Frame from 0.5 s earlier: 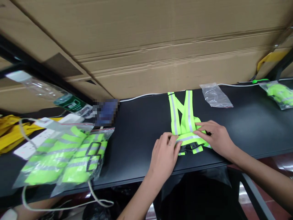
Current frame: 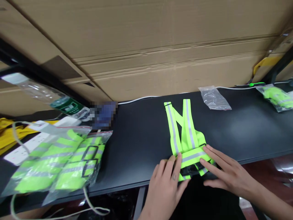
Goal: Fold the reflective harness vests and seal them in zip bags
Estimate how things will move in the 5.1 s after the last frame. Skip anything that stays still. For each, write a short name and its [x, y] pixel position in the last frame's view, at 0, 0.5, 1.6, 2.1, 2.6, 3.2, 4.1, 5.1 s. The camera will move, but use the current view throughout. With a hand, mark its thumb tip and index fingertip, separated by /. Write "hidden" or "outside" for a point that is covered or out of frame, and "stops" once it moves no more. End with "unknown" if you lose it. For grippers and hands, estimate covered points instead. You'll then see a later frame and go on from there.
neon reflective harness vest: [188, 145] [186, 139] [191, 138] [186, 135] [187, 140] [185, 132] [195, 159] [195, 139]
left hand: [186, 175]/[183, 155] [182, 148]/[179, 149] [187, 156]/[188, 147] [186, 154]/[186, 144] [183, 158]/[184, 148] [179, 132]/[180, 128] [183, 172]/[187, 161] [184, 132]/[184, 132]
right hand: [206, 174]/[200, 160] [192, 141]/[200, 140] [210, 156]/[208, 147] [207, 148]/[204, 144] [198, 162]/[201, 148] [194, 131]/[194, 132] [200, 172]/[201, 158] [183, 155]/[181, 130]

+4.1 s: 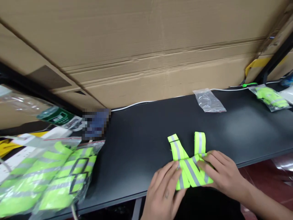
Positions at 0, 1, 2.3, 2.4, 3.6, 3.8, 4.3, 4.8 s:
neon reflective harness vest: [191, 166] [192, 145] [215, 149] [214, 157] [216, 148] [210, 150] [205, 142] [199, 145]
clear zip bag: [209, 101] [209, 101] [204, 104] [194, 110] [178, 141] [180, 143] [176, 144] [174, 147]
left hand: [180, 182]/[183, 170] [180, 138]/[180, 138] [205, 119]/[204, 115] [205, 127]/[200, 120] [200, 161]/[199, 128] [203, 159]/[200, 128] [204, 161]/[195, 128] [203, 155]/[195, 130]
right hand: [197, 180]/[198, 165] [180, 162]/[176, 136] [206, 177]/[201, 144] [207, 181]/[202, 151] [215, 150]/[212, 137] [208, 152]/[206, 139] [200, 148]/[201, 133] [202, 146]/[195, 133]

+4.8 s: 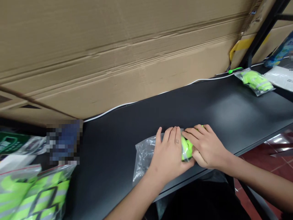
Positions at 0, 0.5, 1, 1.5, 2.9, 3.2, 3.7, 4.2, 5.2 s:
neon reflective harness vest: [189, 145] [193, 145] [190, 140] [178, 143] [168, 136] [169, 135] [164, 138] [146, 139] [150, 106]
clear zip bag: [159, 155] [158, 155] [158, 155] [157, 149] [160, 138] [159, 139] [158, 141] [142, 138] [141, 97]
left hand: [194, 155]/[183, 129] [193, 155]/[182, 131] [193, 149]/[178, 126] [190, 144]/[177, 122] [176, 145]/[163, 122] [178, 145]/[164, 120] [183, 142]/[169, 124] [170, 131]/[158, 111] [126, 64]/[142, 64]
right hand: [191, 146]/[183, 133] [200, 134]/[191, 129] [190, 133]/[193, 128] [183, 139]/[182, 136] [179, 147]/[181, 136] [178, 146]/[183, 137] [175, 138]/[178, 131] [162, 124]/[163, 133] [155, 65]/[158, 57]

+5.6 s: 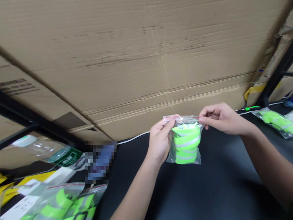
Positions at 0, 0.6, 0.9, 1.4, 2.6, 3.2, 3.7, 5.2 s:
neon reflective harness vest: [186, 144] [194, 133] [191, 131] [189, 137] [184, 145] [188, 142] [197, 143] [197, 151]
clear zip bag: [185, 140] [193, 131] [190, 130] [188, 135] [182, 142] [188, 141] [196, 140] [198, 149]
left hand: [178, 119]/[179, 117] [177, 119]/[176, 119] [177, 121]/[176, 124] [176, 122]/[176, 125] [180, 124]/[181, 127] [183, 130]/[180, 132] [184, 133]/[183, 129] [187, 135]/[190, 138]
right hand: [198, 121]/[201, 124] [202, 114]/[205, 117] [199, 116]/[201, 118] [196, 120]/[197, 124] [196, 128]/[198, 129] [197, 127]/[199, 128] [196, 130]/[200, 133] [194, 133]/[196, 135]

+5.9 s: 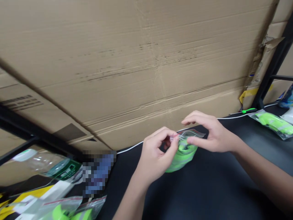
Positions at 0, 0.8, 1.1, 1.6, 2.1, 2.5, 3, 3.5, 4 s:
neon reflective harness vest: [182, 155] [184, 156] [183, 157] [184, 156] [184, 158] [184, 157] [185, 162] [189, 167] [191, 161]
clear zip bag: [183, 151] [184, 154] [182, 155] [183, 155] [183, 156] [183, 156] [185, 160] [188, 166] [190, 160]
left hand: [177, 138]/[179, 143] [182, 141]/[183, 145] [180, 140]/[181, 144] [181, 141]/[182, 146] [179, 143]/[179, 147] [180, 144]/[180, 149] [182, 144]/[180, 152] [186, 141]/[182, 148] [184, 137]/[182, 142]
right hand: [188, 139]/[185, 131] [186, 141]/[188, 144] [186, 142]/[186, 143] [186, 142]/[187, 143] [185, 143]/[187, 145] [186, 144]/[187, 144] [185, 148]/[190, 145] [185, 146]/[201, 136] [184, 141]/[186, 124]

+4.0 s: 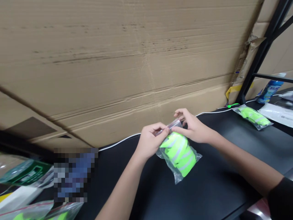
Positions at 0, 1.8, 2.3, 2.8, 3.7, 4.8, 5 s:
neon reflective harness vest: [179, 153] hidden hidden [252, 115] stops
clear zip bag: [179, 152] hidden hidden [251, 115] stops
bagged neon vest with black buckles: [64, 213] [64, 213] [108, 192] [140, 177] [172, 154] [176, 152] [177, 151]

